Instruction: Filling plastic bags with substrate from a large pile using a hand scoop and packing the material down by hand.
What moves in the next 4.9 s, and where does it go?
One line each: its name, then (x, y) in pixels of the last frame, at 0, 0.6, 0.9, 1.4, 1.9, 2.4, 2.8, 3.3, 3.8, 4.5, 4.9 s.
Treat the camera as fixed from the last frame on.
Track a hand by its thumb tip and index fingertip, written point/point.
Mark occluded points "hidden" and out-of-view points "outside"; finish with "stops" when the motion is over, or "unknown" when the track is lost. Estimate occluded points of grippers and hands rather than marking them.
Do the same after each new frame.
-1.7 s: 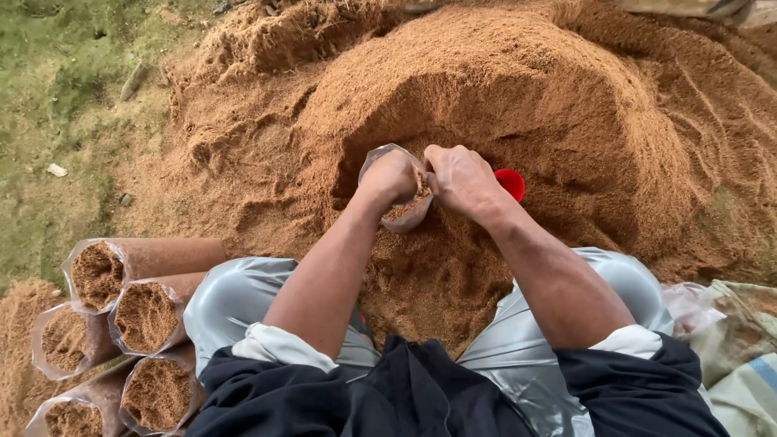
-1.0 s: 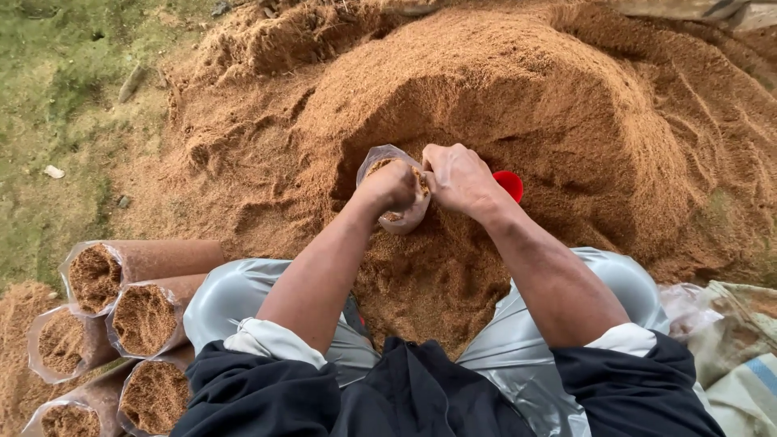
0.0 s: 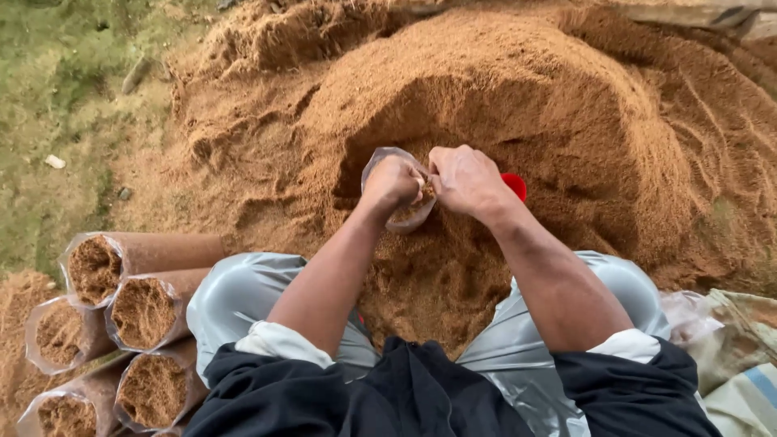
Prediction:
clear plastic bag filled with substrate: (399, 189) (394, 191) (399, 188) (397, 191) (392, 186) (380, 187) (383, 183) (381, 180) (389, 173) (395, 163) (400, 153)
red plastic funnel scoop: (514, 187) (514, 187) (514, 187) (514, 187) (514, 187) (502, 194) (471, 199) (531, 188) (514, 177) (506, 132) (452, 122)
left hand: (413, 190)/(423, 194) (364, 190)/(358, 207) (366, 192)/(368, 209) (365, 202)/(369, 217) (359, 193)/(362, 211) (355, 171)/(343, 179) (364, 169)/(345, 181) (367, 171)/(342, 181) (374, 180)/(348, 181) (373, 178)/(369, 180) (380, 164)/(377, 169)
right hand: (436, 178)/(439, 185) (394, 177)/(393, 191) (382, 195)/(379, 209) (395, 186)/(394, 195) (449, 134)/(441, 138) (507, 198)/(522, 189) (471, 200)/(486, 204) (526, 186)/(558, 180) (493, 183)/(514, 183) (513, 137)/(513, 136) (447, 128)/(466, 106)

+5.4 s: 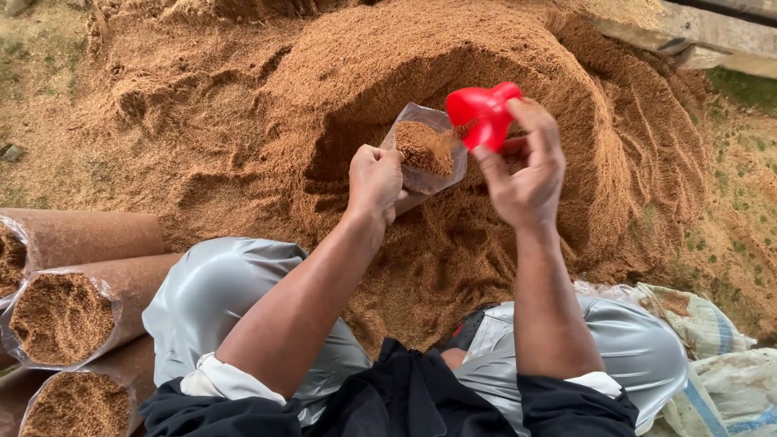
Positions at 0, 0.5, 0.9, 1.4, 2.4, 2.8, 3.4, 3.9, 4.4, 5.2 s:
clear plastic bag filled with substrate: (425, 149) (422, 152) (420, 152) (425, 153) (418, 158) (409, 168) (403, 170) (403, 171) (407, 176) (400, 181)
red plastic funnel scoop: (483, 114) (504, 203) (462, 189) (511, 141) (496, 124) (457, 187) (494, 205) stops
left hand: (397, 161)/(393, 168) (394, 164)/(389, 167) (395, 167)/(391, 167) (396, 162)/(394, 165) (388, 164)/(385, 170) (374, 179)/(370, 183) (372, 185)/(372, 198) (382, 162)/(379, 155) (371, 156)/(383, 157) (366, 170)/(354, 170)
right hand: (476, 137)/(511, 97) (493, 207)/(514, 202) (466, 189)/(479, 191) (520, 143)/(518, 137) (502, 140)/(524, 118) (459, 189)/(480, 185) (403, 231)/(391, 180) (400, 230)/(393, 172) (401, 240)/(387, 167) (405, 240)/(381, 173)

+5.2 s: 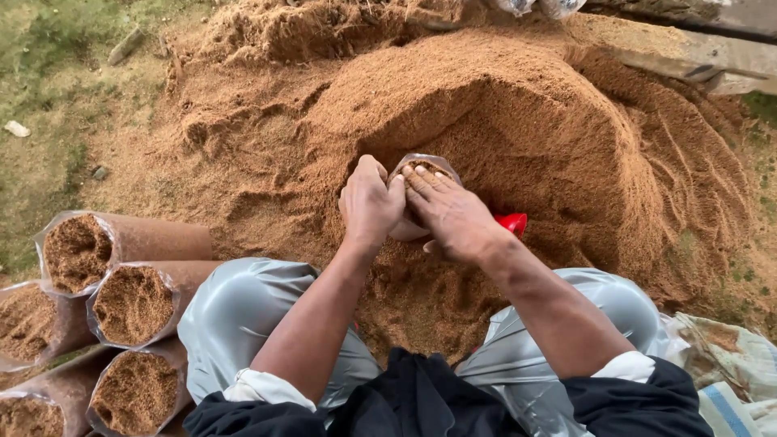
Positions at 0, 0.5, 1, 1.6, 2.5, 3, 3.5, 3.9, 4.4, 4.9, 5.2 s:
clear plastic bag filled with substrate: (424, 188) (429, 186) (433, 189) (435, 186) (436, 195) (438, 198) (434, 184) (419, 182) (415, 178) (418, 176) (422, 175)
red plastic funnel scoop: (512, 225) (512, 225) (512, 225) (512, 225) (512, 225) (512, 225) (515, 223) (496, 225) (547, 200) (542, 174) (520, 180)
left hand: (394, 180)/(384, 179) (393, 199)/(394, 216) (422, 223)/(423, 233) (429, 219)/(423, 242) (456, 194)/(459, 199) (442, 180)/(446, 184) (403, 182)/(380, 177) (406, 184)/(374, 186) (406, 192)/(374, 186) (407, 201)/(377, 177) (410, 202)/(379, 172)
right hand: (428, 247)/(408, 184) (438, 246)/(402, 202) (436, 215)/(437, 223) (458, 168)/(458, 175) (474, 185)/(476, 190) (470, 181)/(473, 189) (532, 213)/(532, 238) (509, 231)/(518, 216) (556, 212)/(576, 212) (531, 190)/(558, 177) (513, 188)/(536, 187)

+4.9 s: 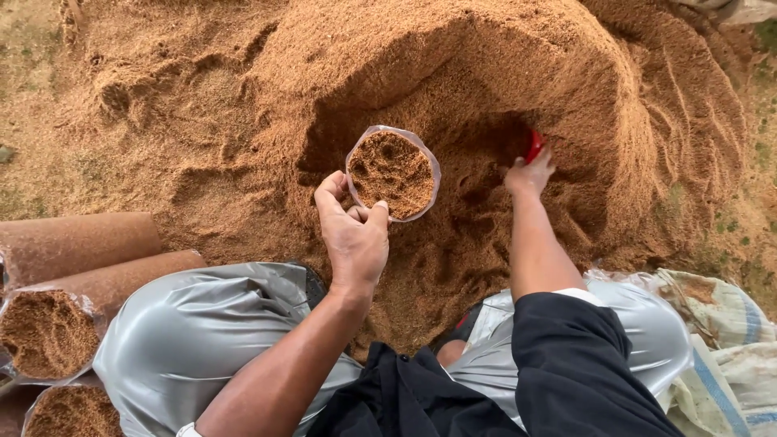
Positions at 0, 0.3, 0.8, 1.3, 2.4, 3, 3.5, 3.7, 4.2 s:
clear plastic bag filled with substrate: (392, 174) (397, 171) (412, 162) (412, 162) (401, 176) (399, 175) (397, 175) (402, 180) (402, 170)
red plastic funnel scoop: (532, 144) (508, 151) (522, 130) (452, 145) (487, 196) stops
left hand: (380, 206)/(341, 177) (383, 205)/(344, 170) (399, 191)/(361, 149) (403, 188)/(368, 144) (364, 183)/(359, 186) (362, 188)/(365, 193) (364, 186)/(364, 191) (367, 186)/(367, 193) (365, 191)/(363, 202)
right hand: (519, 161)/(549, 145) (499, 159)/(524, 156) (525, 143)/(523, 124) (449, 164)/(476, 115) (441, 196)/(497, 141) (386, 243)/(386, 167) (378, 257)/(379, 180) (436, 176)/(460, 151) (444, 180)/(444, 176)

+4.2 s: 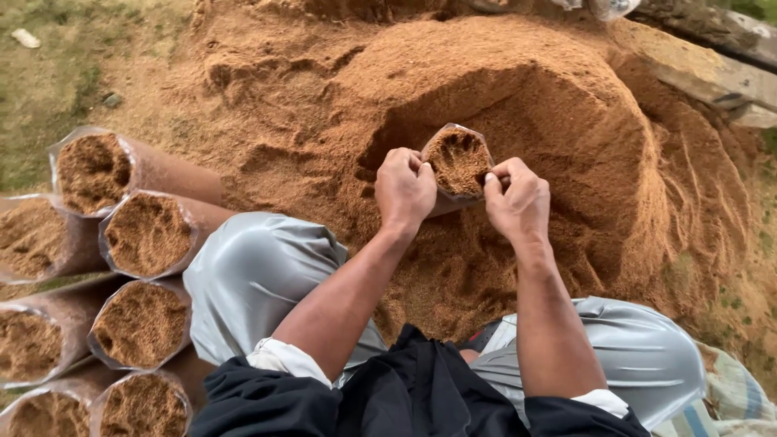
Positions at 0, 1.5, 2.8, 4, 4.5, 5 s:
clear plastic bag filled with substrate: (458, 163) (187, 143) (213, 139) (237, 132) (242, 138) (240, 139)
left hand: (426, 171)/(423, 179) (154, 170)/(158, 176) (163, 139)/(168, 154) (184, 131)/(193, 143) (192, 138)/(201, 148) (187, 131)/(194, 142)
right hand: (491, 178)/(492, 175) (236, 134)/(234, 137) (257, 158)/(257, 158) (277, 133)/(277, 136) (277, 127)/(283, 130) (265, 130)/(280, 133)

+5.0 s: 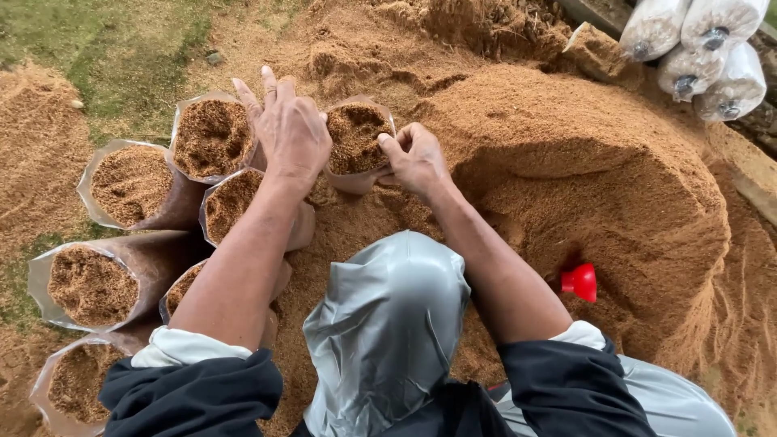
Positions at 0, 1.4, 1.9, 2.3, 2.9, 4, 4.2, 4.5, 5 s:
empty clear plastic bag: hidden hidden hidden hidden hidden hidden (650, 383) (726, 363) (645, 255)
left hand: (307, 116)/(310, 128) (317, 126)/(302, 129) (362, 126)/(316, 82) (472, 119)/(469, 114) (578, 242)/(576, 211) (577, 250)/(575, 214) (575, 255)/(571, 217) (586, 276)/(587, 249) (636, 390)/(665, 308)
right hand: (384, 141)/(397, 147) (386, 145)/(395, 148) (432, 162)/(445, 156) (678, 252)/(687, 233) (652, 432)/(647, 432) outside (651, 436)/outside (734, 398)/(728, 394) (690, 262)/(686, 251)

